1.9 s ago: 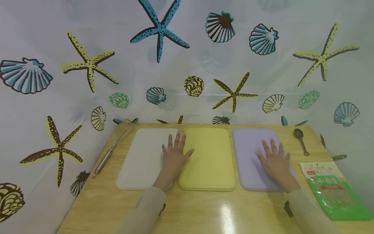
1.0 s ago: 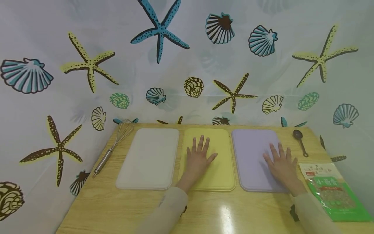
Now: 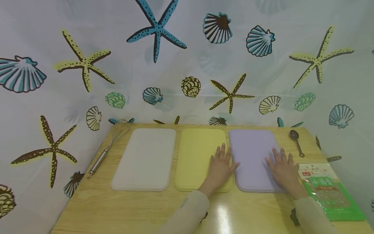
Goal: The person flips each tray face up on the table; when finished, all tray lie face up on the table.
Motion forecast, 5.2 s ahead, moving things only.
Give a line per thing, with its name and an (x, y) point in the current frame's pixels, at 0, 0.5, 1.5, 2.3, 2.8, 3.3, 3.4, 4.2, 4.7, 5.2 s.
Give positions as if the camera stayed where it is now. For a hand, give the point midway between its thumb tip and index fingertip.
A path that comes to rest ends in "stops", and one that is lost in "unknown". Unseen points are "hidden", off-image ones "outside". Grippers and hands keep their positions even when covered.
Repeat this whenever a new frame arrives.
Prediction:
purple plastic tray: (256, 159) (256, 159) (256, 159) (256, 159) (256, 159) (259, 158) (259, 159) (263, 156) stops
left hand: (220, 151) (228, 155) (232, 159) (231, 159) (232, 159) (232, 159) (232, 159) (232, 157) (234, 159) (237, 172)
right hand: (252, 150) (254, 151) (255, 153) (254, 153) (258, 152) (261, 151) (262, 151) (269, 147) (269, 143) (268, 140)

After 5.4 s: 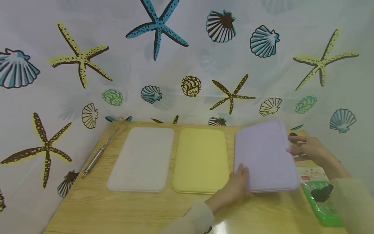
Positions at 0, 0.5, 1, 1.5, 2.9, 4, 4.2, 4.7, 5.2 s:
purple plastic tray: (265, 156) (265, 154) (266, 153) (264, 152) (259, 147) (255, 150) (254, 150) (253, 152) (255, 156)
left hand: (234, 176) (234, 175) (236, 175) (238, 173) (247, 162) (245, 152) (244, 154) (243, 155) (244, 160)
right hand: (267, 141) (266, 136) (265, 132) (260, 128) (246, 125) (235, 130) (234, 131) (232, 132) (230, 136)

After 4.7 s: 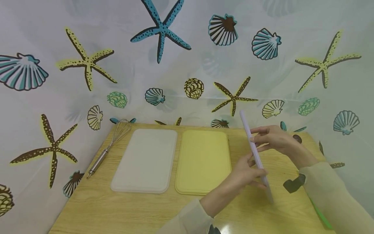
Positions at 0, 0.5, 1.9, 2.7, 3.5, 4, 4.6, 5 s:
purple plastic tray: (256, 153) (257, 157) (261, 162) (264, 165) (266, 168) (267, 168) stops
left hand: (245, 156) (246, 161) (239, 162) (231, 158) (224, 157) (223, 161) stops
right hand: (234, 134) (233, 137) (258, 159) (261, 163) (269, 162) (271, 160) (275, 158) (274, 156)

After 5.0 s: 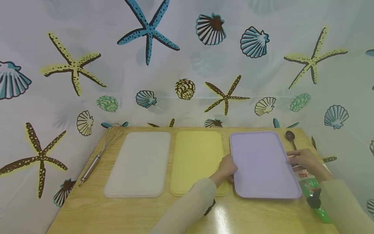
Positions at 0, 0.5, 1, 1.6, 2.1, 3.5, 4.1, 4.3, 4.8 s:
left hand: (218, 161) (218, 162) (219, 161) (220, 162) (219, 160) (172, 150) (173, 154) stops
right hand: (268, 154) (266, 153) (266, 154) (268, 157) (269, 156) (233, 145) (209, 146) (206, 148) (203, 151)

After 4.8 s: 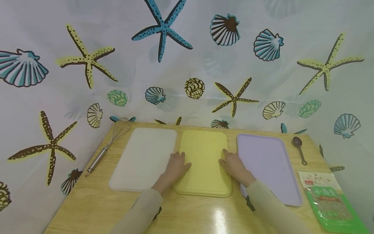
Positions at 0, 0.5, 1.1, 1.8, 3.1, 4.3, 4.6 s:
yellow plastic tray: (203, 162) (203, 162) (204, 162) (205, 162) (207, 161) (209, 160) (211, 160)
left hand: (178, 154) (178, 155) (179, 155) (179, 156) (184, 166) (188, 175) (189, 175)
right hand: (209, 151) (210, 152) (212, 151) (217, 150) (217, 148) (218, 145) (220, 143)

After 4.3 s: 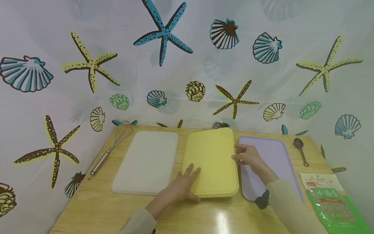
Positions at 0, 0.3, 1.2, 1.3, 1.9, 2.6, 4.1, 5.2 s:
yellow plastic tray: (210, 162) (212, 162) (213, 159) (213, 159) (212, 157) (211, 154) (211, 152) (206, 153)
left hand: (190, 177) (190, 177) (191, 176) (191, 176) (191, 175) (193, 175) (201, 162) (194, 159)
right hand: (219, 147) (221, 145) (219, 137) (219, 137) (214, 131) (210, 127) (201, 125) (199, 130)

